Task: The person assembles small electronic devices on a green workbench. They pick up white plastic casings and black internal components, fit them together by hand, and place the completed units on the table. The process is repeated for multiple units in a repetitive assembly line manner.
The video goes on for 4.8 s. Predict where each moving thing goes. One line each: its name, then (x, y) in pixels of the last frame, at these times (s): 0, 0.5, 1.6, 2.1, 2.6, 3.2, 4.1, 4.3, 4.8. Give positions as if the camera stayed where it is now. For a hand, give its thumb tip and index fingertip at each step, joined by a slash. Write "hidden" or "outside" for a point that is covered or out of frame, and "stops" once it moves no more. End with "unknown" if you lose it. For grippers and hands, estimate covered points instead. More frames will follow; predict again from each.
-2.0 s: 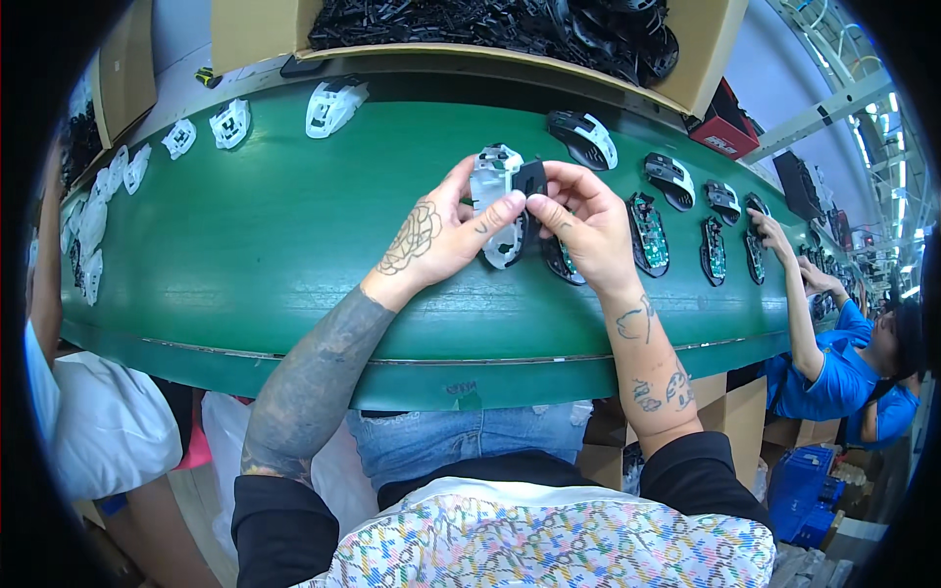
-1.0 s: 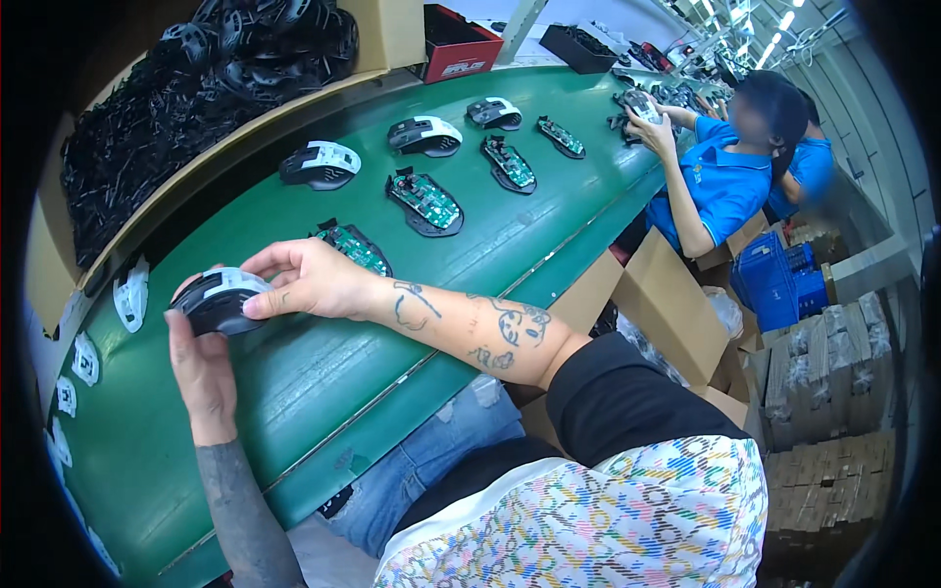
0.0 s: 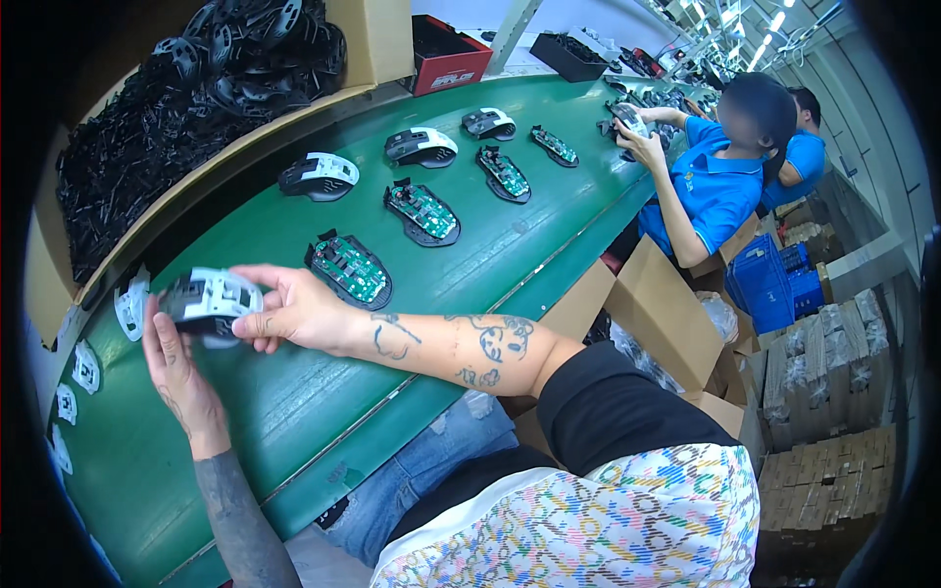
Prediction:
white mouse shell: (210, 300) (255, 276) stops
black curved side panel: (210, 328) (245, 299) stops
white mouse shell: (132, 304) (132, 304) (132, 304) (132, 304) (132, 304) (132, 304) (132, 304) (132, 304) (168, 276)
left hand: (151, 322)/(160, 297) (227, 319)/(202, 306) (313, 309)/(282, 279) (317, 313)/(287, 282) (321, 316)/(292, 282) (326, 314)/(300, 281) (328, 316)/(305, 283) (313, 317)/(290, 288) (213, 261)/(180, 245)
right hand: (239, 327)/(236, 274) (247, 355)/(249, 338) unknown

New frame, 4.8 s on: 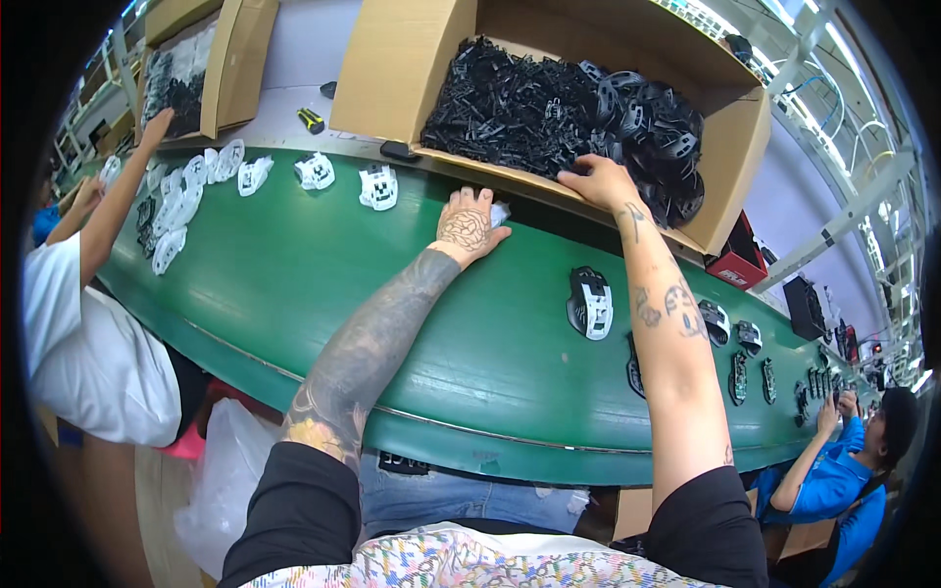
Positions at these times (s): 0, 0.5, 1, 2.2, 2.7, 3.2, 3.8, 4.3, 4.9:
white mouse shell: (493, 215) (507, 260) (519, 285) (553, 305) (550, 302) (534, 297) (517, 281) (512, 282) (501, 281)
small black button piece: hidden hidden hidden (542, 305) (551, 298) (527, 294) (522, 276) (518, 269) hidden
black curved side panel: hidden hidden hidden hidden hidden hidden (636, 212) (544, 278) (506, 284)
left hand: (503, 231)/(488, 189) (498, 236)/(517, 238) (516, 265)/(532, 264) (543, 326)/(529, 280) (548, 323)/(521, 281) (529, 306)/(524, 279) (520, 281)/(520, 261) (520, 277)/(508, 257) (516, 290)/(504, 266)
right hand: (568, 176)/(582, 166) (600, 164)/(601, 146) (595, 178)/(594, 160) (546, 315)/(537, 285) (559, 307)/(567, 289) (645, 230)/(642, 236) (635, 246)/(627, 234) (555, 302)/(547, 295) (525, 309)/(516, 289)

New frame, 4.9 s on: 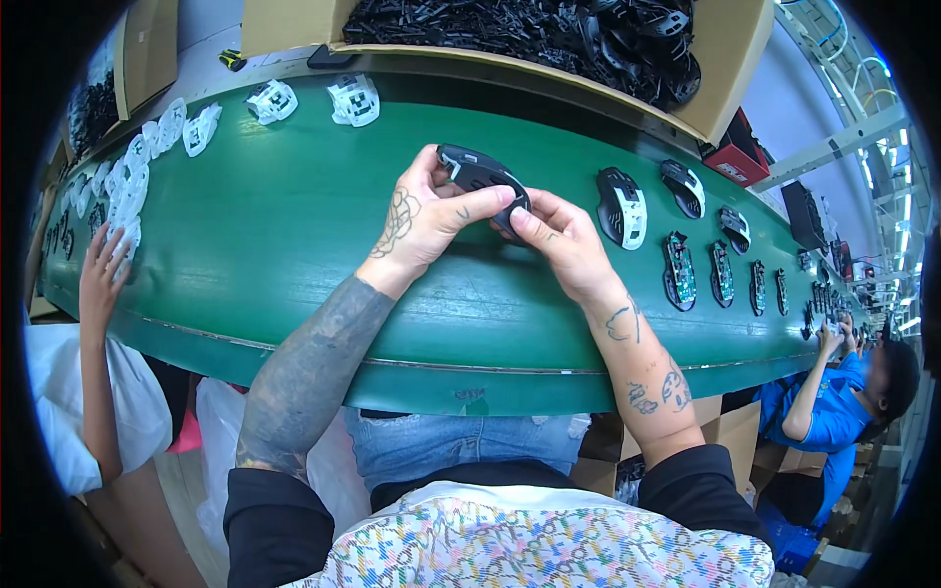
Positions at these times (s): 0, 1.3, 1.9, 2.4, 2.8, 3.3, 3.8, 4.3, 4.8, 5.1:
white mouse shell: (482, 182) (573, 166) stops
black curved side panel: (488, 185) (562, 178) stops
white mouse shell: (353, 100) (404, 134) (499, 213) (500, 227) (506, 214) (508, 202) (475, 181) (511, 229) (518, 245) (517, 242)
small black button piece: hidden (556, 69) (533, 203) (529, 210) (508, 221) (509, 205) (479, 162) (526, 213) hidden hidden
black curved side panel: hidden hidden hidden hidden hidden (684, 72) (563, 206) (564, 252) (547, 238) (541, 233)
left hand: (502, 191)/(483, 164) (414, 147)/(403, 112) (491, 185)/(505, 171) (532, 236)/(493, 178) (520, 238)/(504, 190) (513, 219)/(503, 174) (459, 162)/(466, 153) (519, 213)/(491, 189) (542, 249)/(511, 195) (535, 261)/(500, 201)
right hand: (514, 212)/(501, 190) (561, 80)/(563, 59) (547, 202)/(536, 194) (537, 218)/(502, 197) (531, 217)/(522, 186) (671, 89)/(679, 77) (608, 194)/(592, 186) (584, 239)/(582, 198) (548, 244)/(554, 205) (541, 236)/(557, 194)

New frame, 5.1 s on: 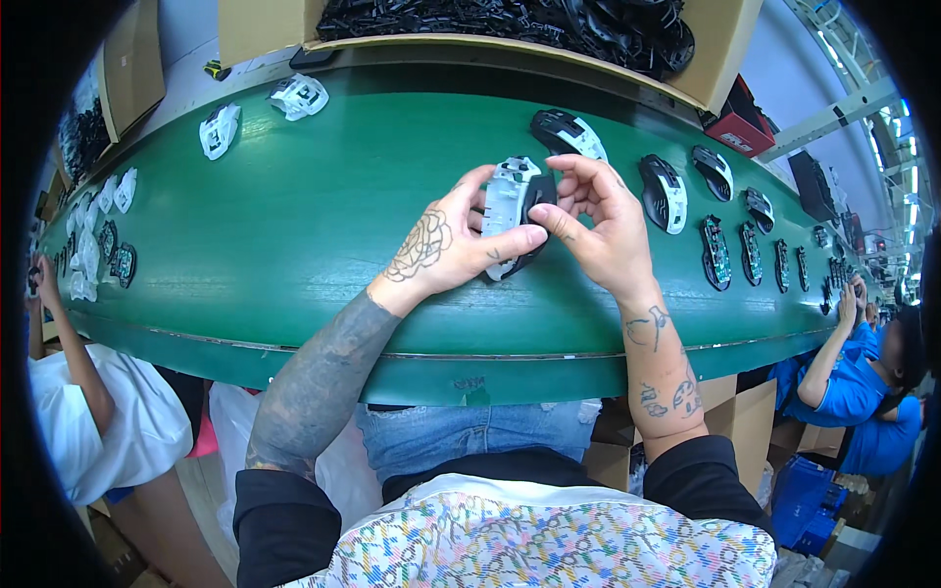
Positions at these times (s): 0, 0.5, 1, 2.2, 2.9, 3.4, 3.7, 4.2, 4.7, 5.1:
white mouse shell: (513, 216) (477, 178) (479, 190) (483, 188) (471, 196) (477, 193) (469, 200) (448, 194) (447, 182) (452, 190)
black curved side panel: (538, 207) (482, 183) (484, 205) (496, 210) (477, 224) (484, 210) (478, 215) (469, 204) (465, 189) (462, 196)
left hand: (533, 234)/(498, 181) (483, 201)/(479, 166) (497, 216)/(488, 171) (486, 193)/(492, 167) (452, 188)/(468, 161) (490, 202)/(475, 165) (492, 207)/(472, 172) (426, 165)/(460, 166) (402, 150)/(455, 157) (396, 153)/(453, 163)
right hand: (538, 210)/(551, 167) (511, 215)/(508, 183) (517, 222)/(511, 188) (520, 212)/(512, 177) (505, 223)/(508, 179) (522, 209)/(512, 179) (521, 213)/(511, 182) (528, 202)/(501, 184) (533, 189)/(502, 177) (522, 197)/(490, 199)

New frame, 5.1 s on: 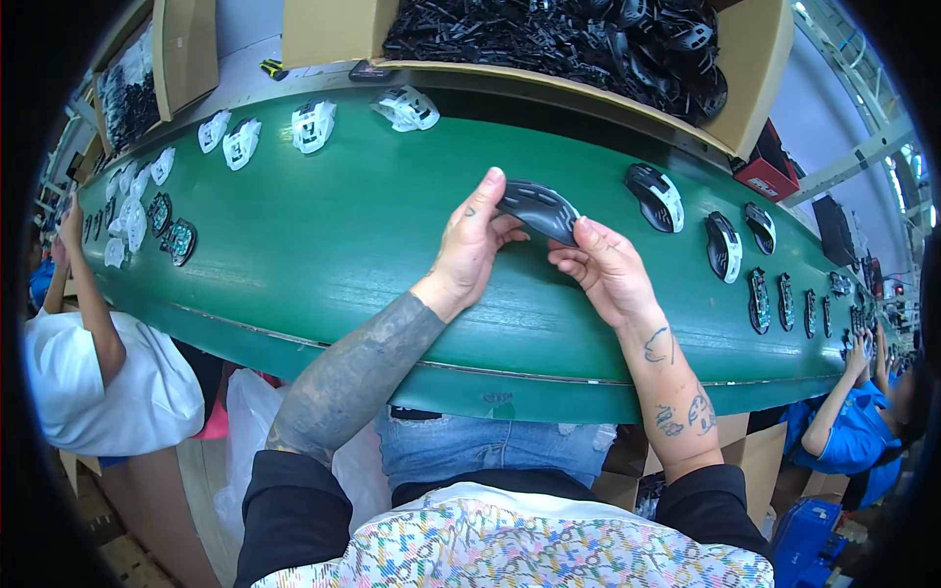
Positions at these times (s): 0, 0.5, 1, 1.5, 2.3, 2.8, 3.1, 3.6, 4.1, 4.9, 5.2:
white mouse shell: (537, 206) (556, 215) (610, 222) stops
black curved side panel: (541, 213) (561, 223) (671, 259) stops
white mouse shell: (404, 107) (404, 107) (436, 108) (487, 166) (521, 210) (518, 200) (545, 227) stops
small black button piece: hidden hidden hidden hidden hidden (631, 110) (597, 211) (577, 221) (574, 225) stops
left hand: (483, 171)/(527, 188) (504, 178)/(537, 192) (461, 120)/(427, 89) (496, 194)/(476, 141) (510, 186)/(542, 178) (511, 172)/(529, 163) (542, 197)/(568, 196) (538, 205)/(565, 210) (564, 245)/(559, 212) (567, 264)/(533, 191) (567, 259)/(525, 173)
right hand: (585, 223)/(554, 223) (566, 233)/(558, 210) (606, 98)/(616, 80) (587, 97)/(613, 93) (556, 102)/(586, 84) (637, 121)/(644, 96) (610, 219)/(617, 204) (574, 274)/(585, 238) (584, 248)/(596, 223) (580, 244)/(578, 216) (578, 244)/(573, 213)

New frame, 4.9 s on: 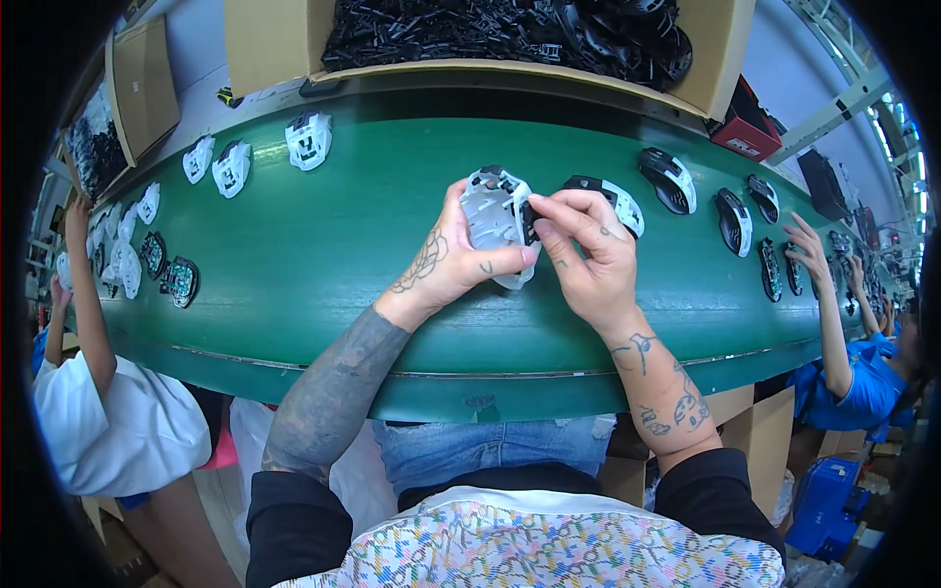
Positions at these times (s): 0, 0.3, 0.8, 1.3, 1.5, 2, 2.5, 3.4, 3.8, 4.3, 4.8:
white mouse shell: (498, 225) (502, 219) (504, 229) (508, 233) (505, 222) (510, 221) (512, 221) (477, 188) (484, 204) (502, 229) (494, 230)
small black button piece: (529, 222) (526, 217) (514, 220) (511, 225) (505, 214) (508, 216) (512, 212) (480, 179) (492, 186) (513, 207) hidden
black curved side panel: hidden hidden hidden hidden hidden hidden hidden (615, 39) (582, 207) (537, 228) (512, 224)
left hand: (530, 252)/(492, 183) (529, 247)/(480, 165) (517, 247)/(496, 186) (516, 238)/(501, 188) (511, 228)/(498, 178) (507, 237)/(511, 183) (511, 228)/(505, 178) (464, 182)/(462, 159) (471, 183)/(476, 171) (506, 215)/(488, 187) (506, 239)/(483, 186)
right hand: (542, 229)/(533, 201) (540, 231)/(527, 200) (533, 231)/(526, 200) (532, 237)/(528, 185) (530, 236)/(526, 189) (530, 237)/(527, 186) (534, 235)/(530, 186) (628, 46)/(633, 45) (603, 180)/(586, 177) (542, 237)/(536, 194) (516, 235)/(530, 199)

